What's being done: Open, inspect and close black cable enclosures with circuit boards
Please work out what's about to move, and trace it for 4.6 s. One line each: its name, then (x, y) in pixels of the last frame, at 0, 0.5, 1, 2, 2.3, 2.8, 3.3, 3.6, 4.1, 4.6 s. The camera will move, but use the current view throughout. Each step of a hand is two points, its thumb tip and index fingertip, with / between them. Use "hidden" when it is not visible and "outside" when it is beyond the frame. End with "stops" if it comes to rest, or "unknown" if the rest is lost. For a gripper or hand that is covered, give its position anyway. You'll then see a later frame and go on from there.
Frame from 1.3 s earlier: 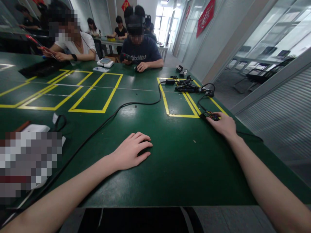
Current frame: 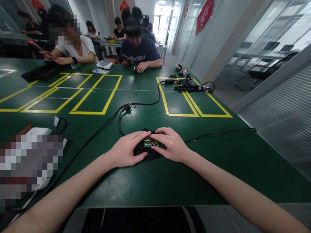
green circuit board with black power cables: (151, 142) (150, 145) (149, 144) (151, 143) (150, 144) (150, 143) (150, 139) (149, 136) (151, 149) (149, 142)
black enclosure bottom shell: (152, 155) (152, 155) (152, 155) (152, 155) (152, 155) (152, 155) (152, 155) (152, 155) (152, 155) (149, 146)
left hand: (145, 153)/(151, 134) (146, 158)/(152, 132) (146, 158)/(152, 133) (145, 148)/(147, 139) (145, 148)/(145, 141) (144, 142)/(144, 141) (142, 137)/(143, 138) (141, 136)/(142, 136) (139, 149)/(139, 151) (139, 143)/(139, 144)
right hand: (152, 146)/(149, 138) (152, 149)/(146, 142) (151, 148)/(147, 142) (155, 144)/(152, 137) (156, 149)/(150, 140) (157, 147)/(151, 140) (158, 139)/(155, 132) (161, 135)/(161, 138) (162, 146)/(162, 148) (161, 144)/(158, 142)

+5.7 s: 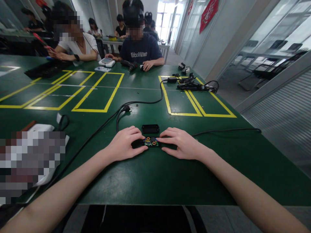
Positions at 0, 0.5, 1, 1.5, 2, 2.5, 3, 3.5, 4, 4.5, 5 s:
black enclosure top cover: (151, 129) (150, 130) (153, 133) (154, 134) (152, 136) (153, 142) (150, 144) (151, 146) (152, 143) (152, 140) (152, 139)
left hand: (147, 147)/(144, 142) (146, 148)/(149, 135) (145, 148)/(151, 130) (145, 148)/(153, 127) (145, 149)/(152, 126) (146, 149)/(150, 140) (146, 149)/(145, 145) (152, 156)/(147, 149) (152, 150)/(147, 146) (153, 148)/(150, 139) (149, 145)/(150, 136)
right hand: (162, 148)/(156, 143) (158, 135)/(154, 133) (159, 137)/(157, 129) (160, 137)/(162, 136) (161, 138)/(160, 140) (159, 149)/(154, 143) (153, 151)/(150, 142) (152, 154)/(153, 147) (153, 150)/(151, 143) (152, 146)/(151, 139) (154, 145)/(152, 138)

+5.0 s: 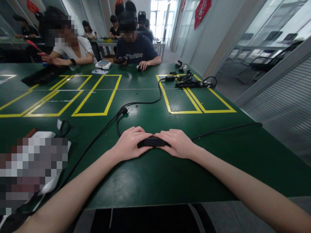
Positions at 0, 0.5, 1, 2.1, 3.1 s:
black enclosure top cover: (154, 140) (153, 141) (154, 141) (154, 141) (157, 147)
black enclosure bottom shell: (154, 144) (153, 147) (154, 146) (154, 147) (157, 151)
left hand: (151, 146)/(152, 136) (151, 147)/(153, 137) (151, 146)/(153, 139) (153, 148)/(152, 140) (149, 152)/(151, 146)
right hand: (157, 145)/(154, 138) (157, 146)/(153, 140) (154, 150)/(153, 140) (155, 148)/(153, 140) (159, 151)/(153, 146)

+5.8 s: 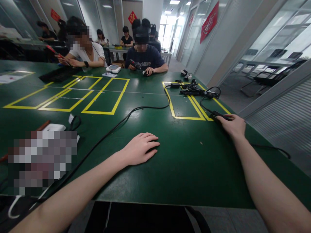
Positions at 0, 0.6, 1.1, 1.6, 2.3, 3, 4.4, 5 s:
green circuit board with black power cables: hidden hidden (219, 115) (200, 125) (166, 143) (160, 148) (156, 142) (156, 141)
black enclosure top cover: (218, 115) hidden hidden hidden hidden (157, 131) stops
black enclosure bottom shell: (217, 118) (215, 118) (214, 118) (197, 129) (163, 150) (162, 165) (160, 160) (157, 154)
left hand: (156, 151)/(160, 146) (156, 151)/(160, 146) (156, 151)/(160, 147) (156, 151)/(160, 146) (159, 149)/(161, 139) (159, 160)/(161, 136) (149, 143)/(147, 144) (149, 140)/(147, 140)

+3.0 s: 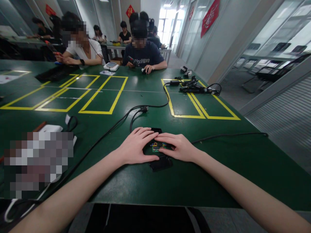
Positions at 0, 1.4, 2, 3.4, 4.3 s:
green circuit board with black power cables: (158, 147) (155, 142) (155, 140) (155, 150) (154, 143)
black enclosure bottom shell: (161, 164) (158, 160) (155, 154) (155, 154) (154, 147)
left hand: (158, 159)/(159, 135) (147, 142)/(145, 143) (148, 139)/(145, 139) (144, 151)/(144, 151) (144, 143)/(146, 144)
right hand: (160, 150)/(153, 141) (162, 166)/(164, 154) (162, 161)/(161, 147) (166, 149)/(167, 150) (165, 144)/(163, 142)

